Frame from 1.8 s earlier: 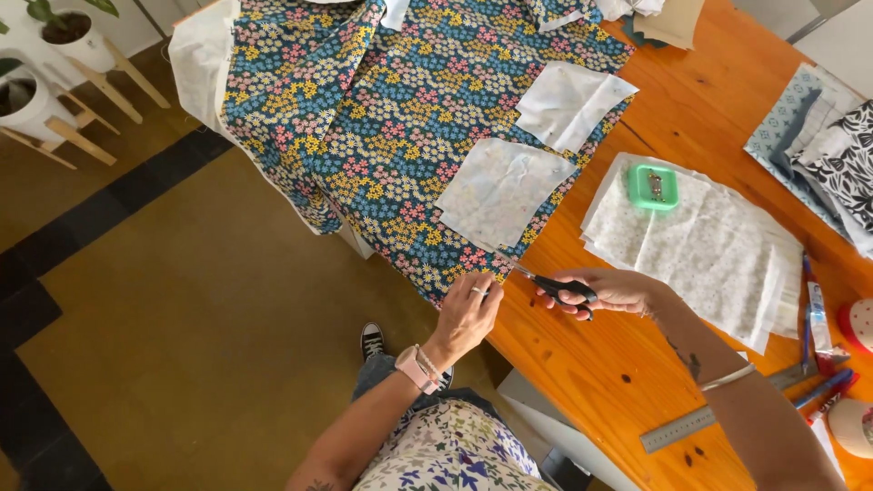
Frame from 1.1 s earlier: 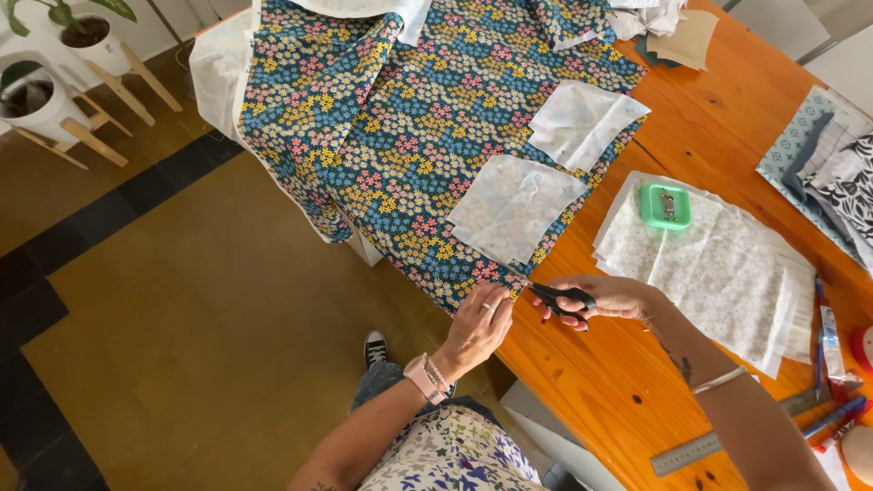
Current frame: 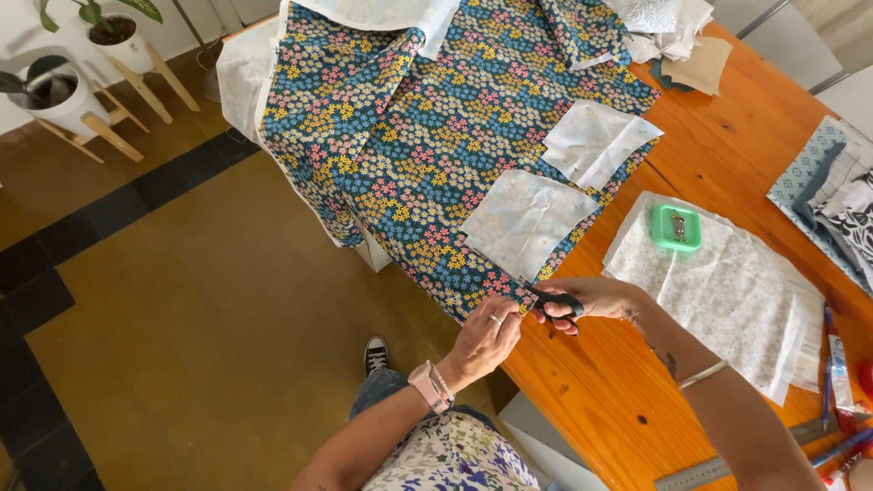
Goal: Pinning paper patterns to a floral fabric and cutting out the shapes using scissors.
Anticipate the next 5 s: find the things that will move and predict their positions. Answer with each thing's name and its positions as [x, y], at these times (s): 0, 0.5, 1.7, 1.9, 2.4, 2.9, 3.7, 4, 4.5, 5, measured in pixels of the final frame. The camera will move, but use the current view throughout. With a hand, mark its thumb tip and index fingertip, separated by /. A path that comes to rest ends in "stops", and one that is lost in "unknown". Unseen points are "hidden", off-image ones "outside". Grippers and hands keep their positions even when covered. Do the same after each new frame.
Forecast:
black-handled scissors: [542, 299] [531, 282] [499, 266] [491, 274] [424, 272] [420, 252] [428, 240] [433, 235] [446, 224] [460, 216]
large floral fabric: [432, 150] [433, 148] [426, 148] [421, 141] [415, 105] [425, 92] [418, 89] [417, 88] stops
left hand: [518, 319]/[516, 323] [519, 320]/[517, 324] [501, 327]/[501, 333] [459, 302]/[457, 306] [404, 211]/[417, 198] [426, 236]/[439, 233] [418, 239]/[430, 235] [417, 238]/[429, 234] [414, 233]/[427, 231] [408, 229]/[424, 230]
right hand: [540, 307]/[523, 305] [520, 287]/[502, 281] [486, 269]/[483, 274] [482, 272]/[480, 291] [419, 269]/[404, 288] [407, 245]/[402, 266] [425, 214]/[418, 243] [426, 214]/[420, 244] [438, 207]/[434, 233] [448, 195]/[445, 222]

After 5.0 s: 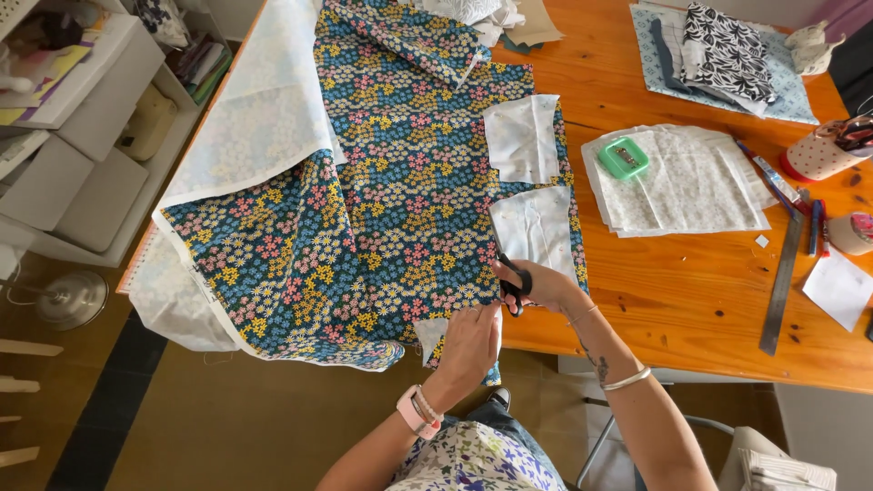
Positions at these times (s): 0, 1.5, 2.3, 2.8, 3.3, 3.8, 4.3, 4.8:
black-handled scissors: [509, 271] [610, 368] [617, 339] [618, 323] [611, 325] [606, 310] [600, 307] [595, 300]
left hand: [494, 320]/[501, 308] [546, 305]/[570, 277] [564, 295]/[579, 260] [557, 298]/[580, 260] [558, 299]/[581, 259] [573, 314]/[581, 261] [570, 308]/[584, 259] [573, 314]/[583, 262]
right hand: [490, 264]/[496, 284] [607, 377]/[604, 397] [609, 349]/[611, 372] [607, 320]/[602, 343] [598, 331]/[602, 354] [594, 301]/[589, 327] [588, 297]/[583, 325] [581, 285]/[573, 304]

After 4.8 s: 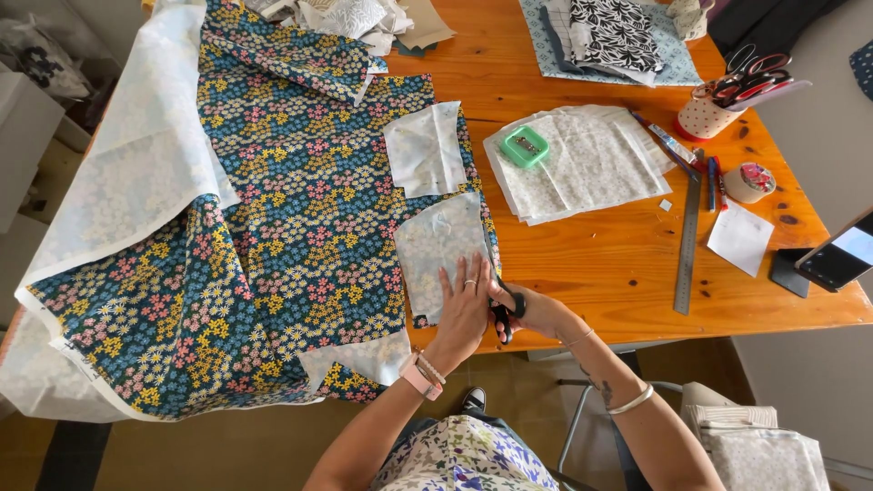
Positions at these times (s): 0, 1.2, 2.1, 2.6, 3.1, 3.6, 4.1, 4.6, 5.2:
black-handled scissors: [502, 296] [495, 275] [489, 260] [488, 244] [486, 239] [488, 237] [528, 215] [524, 186] [520, 181]
left hand: [488, 313]/[487, 260] [476, 308]/[485, 260] [474, 312]/[482, 266] [469, 314]/[482, 268] [469, 316]/[481, 268] [468, 313]/[481, 272] [524, 287]/[485, 243] [488, 213]/[486, 210] [482, 214]/[490, 214]
right hand: [484, 284]/[485, 304] [476, 254]/[472, 284] [476, 244]/[479, 275] [474, 223]/[463, 254] [469, 227]/[469, 257] [473, 227]/[477, 253] [531, 225]/[544, 236] [532, 195]/[533, 203] [533, 192]/[534, 192]

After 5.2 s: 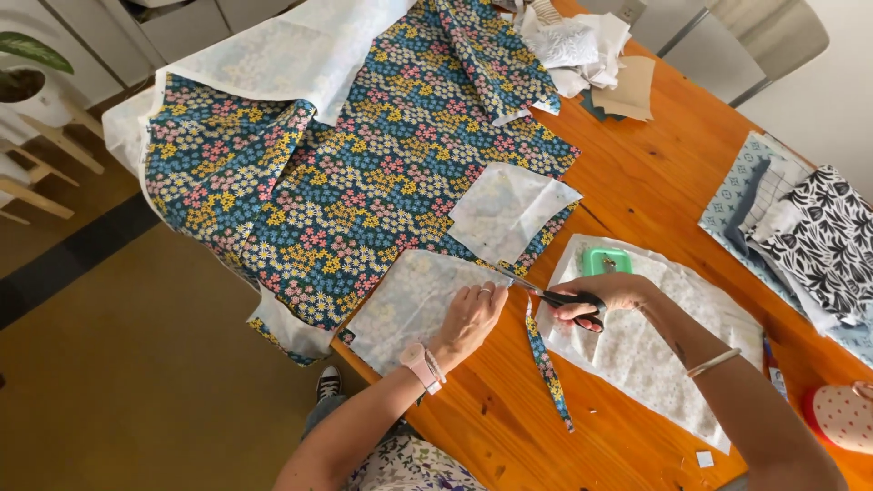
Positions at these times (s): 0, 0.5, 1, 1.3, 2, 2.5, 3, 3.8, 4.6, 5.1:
black-handled scissors: [551, 296] [536, 282] [527, 276] [523, 274] [504, 264] [490, 252] [477, 247] [450, 239] [519, 364] outside
larger white pattern piece pinned to floral fabric: [416, 311] [418, 309] [418, 307] [418, 307] [418, 307] [420, 306] [420, 305] [422, 307] [450, 327] [453, 352]
left hand: [491, 292]/[497, 299] [493, 292]/[498, 300] [491, 291]/[498, 302] [492, 291]/[497, 301] [489, 290]/[498, 299] [494, 291]/[500, 299] [495, 288]/[500, 300] [499, 292]/[504, 299] [439, 331]/[406, 295] [422, 399]/[412, 354]
right hand: [552, 316]/[557, 318] [534, 299]/[545, 308] [528, 295]/[541, 302] [521, 295]/[536, 299] [508, 285]/[524, 286] [496, 276]/[506, 272] [482, 270]/[490, 265] [460, 262]/[464, 255] [500, 410]/[506, 389] outside

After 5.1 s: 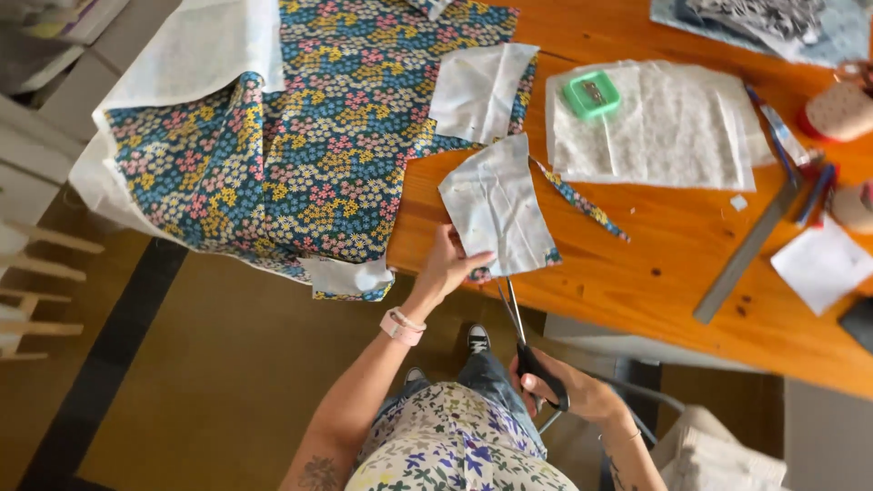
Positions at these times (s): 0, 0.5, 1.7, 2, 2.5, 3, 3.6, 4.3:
black-handled scissors: [525, 352] [501, 362] [486, 325] [533, 310] [485, 278] [476, 272] [476, 265] [463, 270]
larger white pattern piece pinned to floral fabric: [499, 209] [490, 226] [478, 231] [476, 232] [466, 224] [455, 220] stops
tiny floral fabric scrap: [479, 276] [479, 289] [459, 291] [454, 288] [439, 283] [423, 280] stops
left hand: [493, 256]/[465, 233] [471, 281]/[465, 290] [461, 289]/[464, 292] [448, 289]/[451, 295] [436, 286]/[443, 292] [421, 286]/[427, 287] stops
right hand: [522, 380]/[514, 385] [488, 377]/[489, 389] [481, 347]/[491, 357] [544, 329]/[556, 336] [496, 284]/[510, 297] [486, 290]/[498, 291] [490, 284]/[500, 280] [475, 294]/[489, 285]

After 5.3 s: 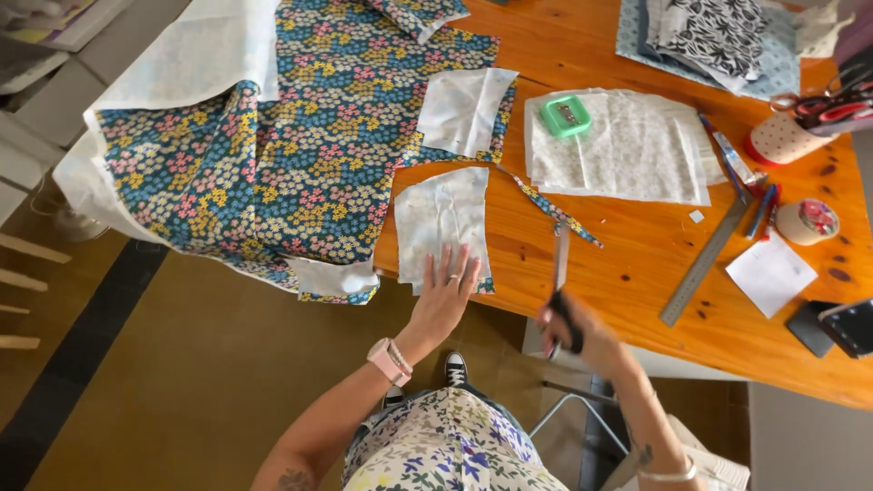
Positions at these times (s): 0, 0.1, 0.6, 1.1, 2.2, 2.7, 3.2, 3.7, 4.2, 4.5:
black-handled scissors: [559, 299] [528, 352] [505, 328] [503, 329] [578, 338] [548, 285] stops
larger white pattern piece pinned to floral fabric: [443, 229] [449, 230] [465, 230] [469, 229] [471, 228] [471, 226] [471, 227] stops
left hand: [456, 303]/[478, 260] [452, 291]/[478, 261] [476, 294]/[498, 260] [476, 295]/[498, 260] [510, 300]/[503, 289] [502, 295]/[495, 294] [504, 295]/[498, 292] [506, 297]/[503, 294] [505, 298]/[501, 295] [487, 275]/[486, 271]
right hand: [544, 316]/[542, 316] [528, 371]/[514, 381] [492, 330]/[487, 351] [489, 333]/[492, 351] [575, 361]/[583, 368] [557, 309]/[559, 309] [559, 305]/[560, 301] [566, 308]/[561, 301] [555, 307]/[555, 302] [557, 313]/[557, 309]

